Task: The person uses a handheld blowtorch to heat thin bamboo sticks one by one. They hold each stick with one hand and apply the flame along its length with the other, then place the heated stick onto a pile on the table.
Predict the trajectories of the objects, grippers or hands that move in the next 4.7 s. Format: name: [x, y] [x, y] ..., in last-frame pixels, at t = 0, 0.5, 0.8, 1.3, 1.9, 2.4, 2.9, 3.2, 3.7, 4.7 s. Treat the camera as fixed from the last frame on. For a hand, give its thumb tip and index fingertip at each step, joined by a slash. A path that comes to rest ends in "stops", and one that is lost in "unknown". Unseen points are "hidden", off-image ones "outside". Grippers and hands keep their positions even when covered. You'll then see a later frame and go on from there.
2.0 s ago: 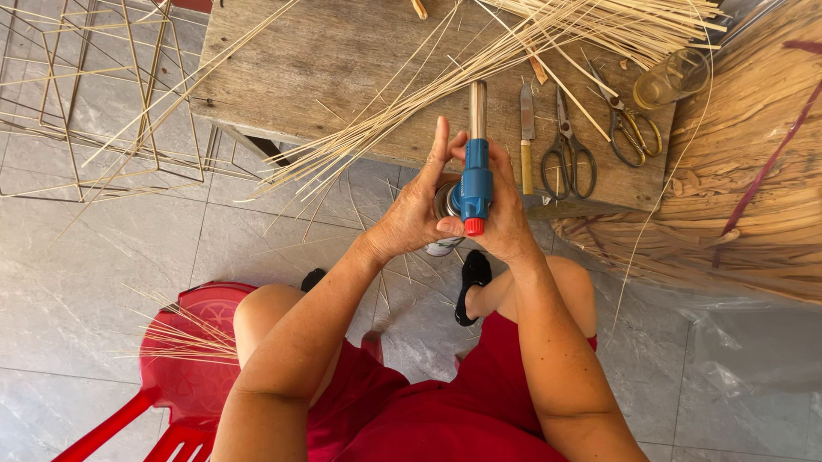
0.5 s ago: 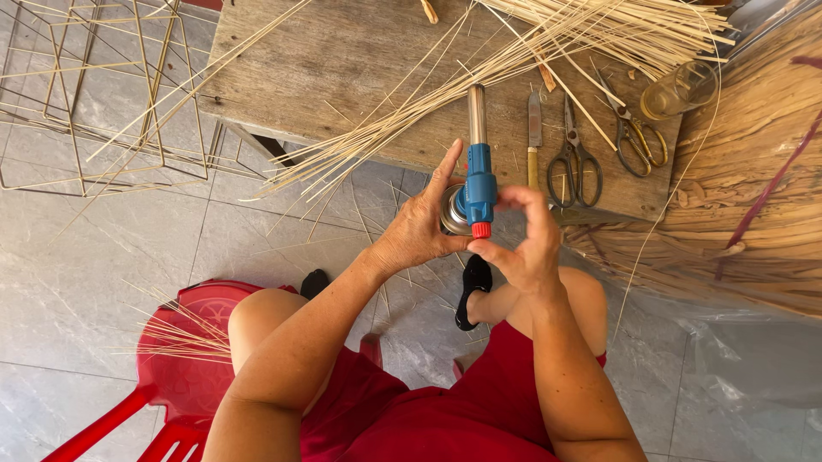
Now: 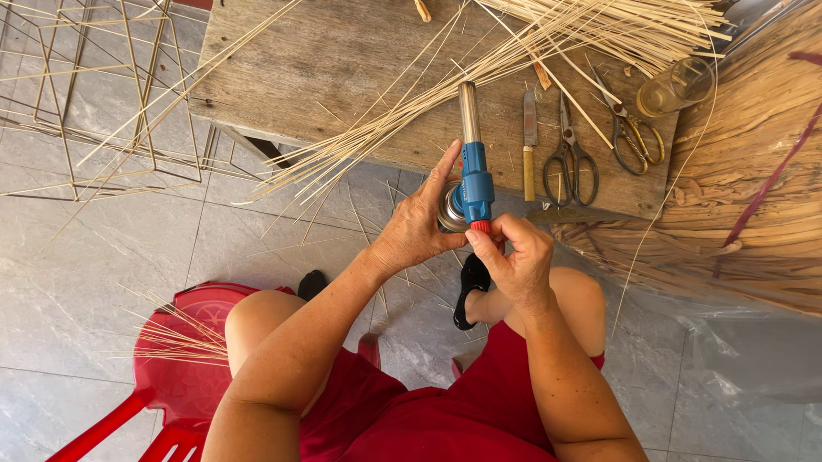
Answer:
blue blowtorch with green gas canister: [469, 201] [469, 200] [468, 201] [472, 202] [488, 211] [487, 210] [490, 205] [492, 198] [518, 234] [497, 335]
thin bamboo stick: [421, 55] [421, 55] [421, 55] [421, 55] [421, 55] [433, 41] [431, 22] outside [414, 44] [410, 222]
left hand: [475, 244]/[455, 140] [478, 243]/[457, 141] [478, 242]/[457, 140] [477, 244]/[445, 138] [409, 164]/[406, 117] [406, 102]/[391, 97] [389, 54]/[387, 63] [363, 35]/[362, 41] [279, 153]/[287, 149] [289, 301]/[298, 288]
right hand: [469, 230]/[487, 238] [475, 225]/[483, 239] [476, 224]/[483, 241] [451, 235]/[487, 169] [467, 206]/[483, 167] [466, 207]/[484, 168] [469, 202]/[488, 160] [472, 191]/[491, 152] [506, 237]/[505, 208] [479, 344]/[469, 313]

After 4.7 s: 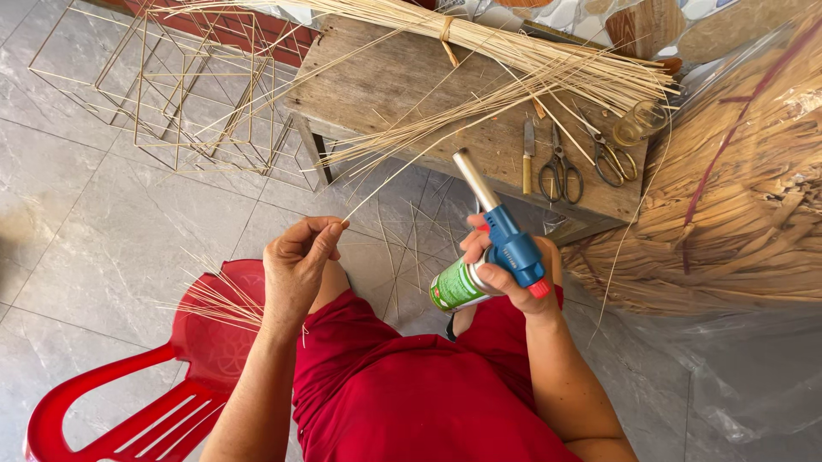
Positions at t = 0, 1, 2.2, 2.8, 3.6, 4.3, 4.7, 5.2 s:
blue blowtorch with green gas canister: [496, 263] [516, 248] [483, 249] [507, 233] [484, 258] [487, 259] [477, 226] [481, 283]
thin bamboo stick: [439, 141] [445, 144] [436, 137] [451, 127] [435, 150] [448, 151] [481, 160] [435, 151]
left hand: [336, 227]/[343, 224] [344, 226]/[349, 223] [375, 230]/[381, 226] [382, 227]/[389, 221] [388, 230]/[397, 228] [404, 232]/[409, 232] [401, 245]/[407, 240] [383, 231]/[387, 228]
right hand: [481, 267]/[474, 246] [511, 250]/[505, 209] [471, 257]/[461, 213] [502, 236]/[490, 191] [475, 270]/[461, 222] [481, 268]/[467, 224] [469, 234]/[457, 191] [473, 301]/[456, 257]

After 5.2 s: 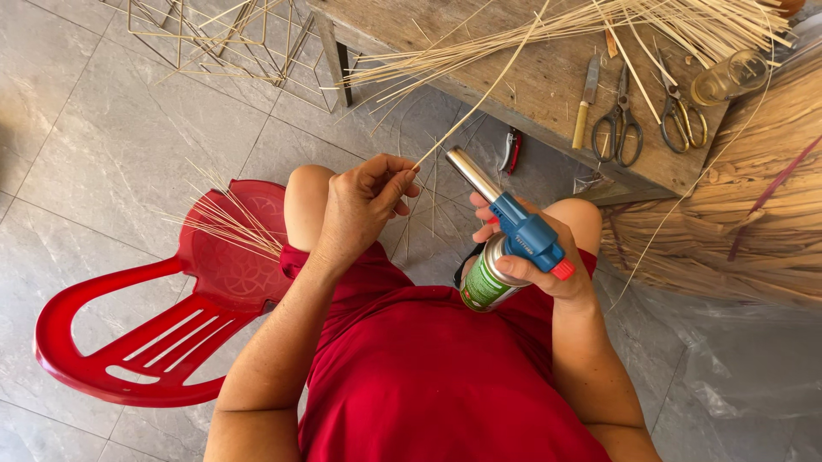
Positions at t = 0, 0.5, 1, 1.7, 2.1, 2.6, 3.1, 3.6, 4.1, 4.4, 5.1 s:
blue blowtorch with green gas canister: [512, 246] [519, 239] [542, 221] [512, 244] [514, 249] [505, 253] [538, 237] [514, 236] [516, 210] [522, 191] [513, 191]
thin bamboo stick: [492, 87] [502, 83] [514, 102] [496, 91] [484, 87] [489, 82] [500, 77] [490, 58] [477, 42] [443, 16] outside
left hand: [410, 173]/[415, 170] [414, 176]/[418, 175] [432, 185]/[436, 184] [421, 173]/[427, 170] [421, 170]/[424, 175] [419, 169]/[422, 174] [414, 172]/[421, 179] [416, 161]/[424, 173] [416, 156]/[425, 169] [390, 131]/[400, 142] [316, 36]/[309, 41]
right hand: [501, 265]/[488, 213] [506, 257]/[494, 204] [539, 229]/[530, 169] [501, 263]/[488, 208] [500, 264]/[494, 213] [492, 269]/[482, 222] [536, 233]/[537, 187] [502, 245]/[493, 201] [504, 215]/[498, 178] [512, 189]/[505, 160] [500, 187]/[497, 164]

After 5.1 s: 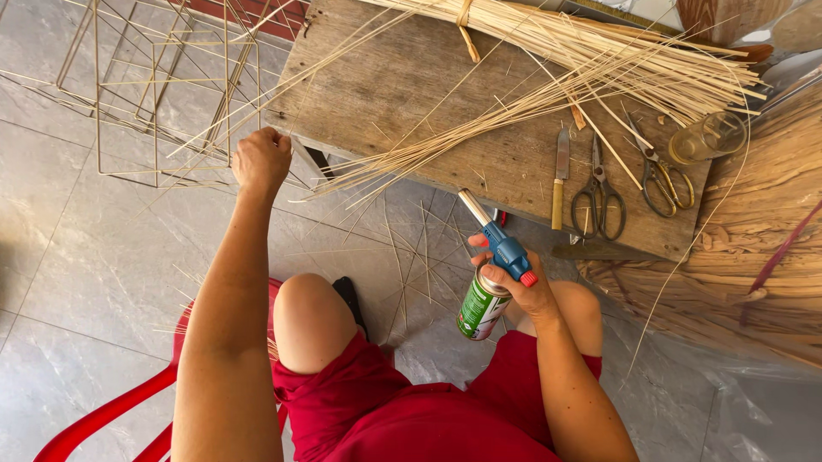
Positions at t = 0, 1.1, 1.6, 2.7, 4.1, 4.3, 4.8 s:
blue blowtorch with green gas canister: [498, 269] [504, 270] [516, 268] [563, 307] [491, 323] stops
thin bamboo stick: hidden [470, 55] [460, 116] [441, 160] [546, 216] [552, 215] [560, 215]
left hand: [287, 133]/[281, 137] [431, 76]/[426, 76] [378, 192]/[376, 191] [342, 290]/[352, 282] [493, 372]/[474, 290] [497, 378]/[478, 293] [499, 380]/[483, 297]
right hand: [485, 268]/[479, 241] [489, 272]/[486, 242] [507, 268]/[503, 236] [568, 317]/[548, 258] [521, 371]/[559, 347] [518, 365]/[551, 354] [522, 363]/[552, 368]

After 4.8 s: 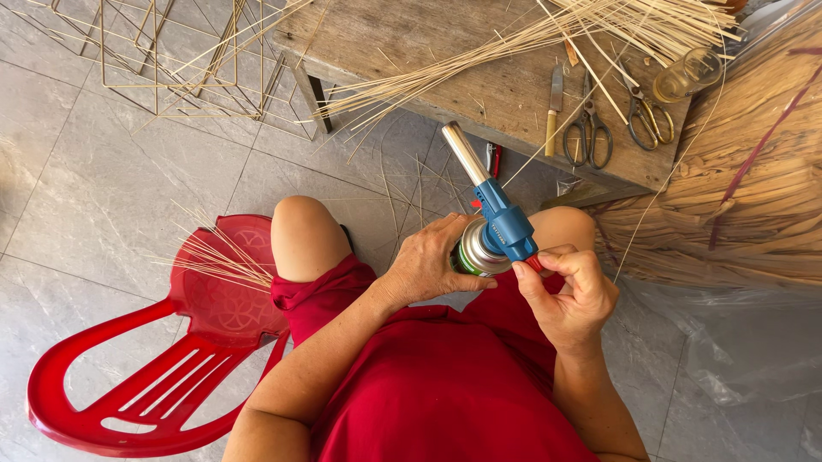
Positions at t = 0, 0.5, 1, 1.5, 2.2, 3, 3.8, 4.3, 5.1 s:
blue blowtorch with green gas canister: [493, 236] [494, 236] [488, 234] [519, 248] [533, 248] [511, 229] [497, 270] [502, 263] [504, 256]
thin bamboo stick: [555, 133] [555, 134] [547, 129] [514, 134] [494, 115] [580, 147] [481, 116] [493, 115] [484, 116]
left hand: [494, 292]/[480, 219] [493, 292]/[481, 222] [488, 288]/[475, 217] [455, 255]/[451, 212] [403, 214]/[420, 212] [441, 237]/[445, 217] [393, 205]/[401, 202] [398, 206]/[405, 203] [383, 217]/[391, 212]
right hand: [518, 262]/[546, 262] [520, 262]/[547, 263] [497, 277]/[540, 215] [513, 247]/[516, 203] [533, 246]/[526, 208] [514, 228]/[502, 186] [490, 276]/[480, 225] [499, 268]/[489, 227] [498, 266]/[487, 228]

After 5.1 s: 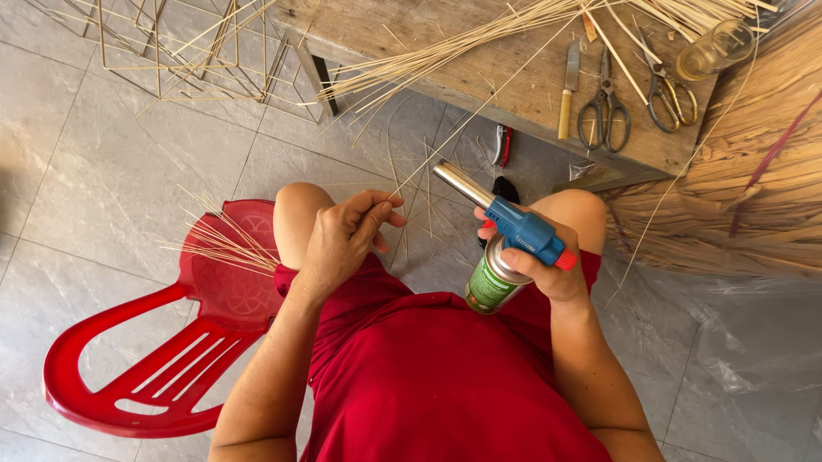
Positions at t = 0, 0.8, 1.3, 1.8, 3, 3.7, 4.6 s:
blue blowtorch with green gas canister: [514, 244] [606, 188] [662, 166] [576, 185] [518, 168] [517, 177] [538, 196]
thin bamboo stick: [495, 96] [503, 114] [498, 119] [406, 106] hidden hidden hidden
thin bamboo stick: hidden hidden hidden hidden hidden outside [482, 48]
left hand: [389, 203]/[398, 198] [349, 233]/[361, 227] [339, 238]/[349, 232] [317, 200]/[326, 196] [415, 70]/[412, 65] [422, 33]/[420, 33] [362, 145]/[363, 139]
right hand: [507, 254]/[496, 215] [614, 177]/[617, 137] [681, 149]/[687, 116] [582, 176]/[574, 141] [514, 163]/[509, 138] [511, 170]/[508, 146] [542, 192]/[533, 161]

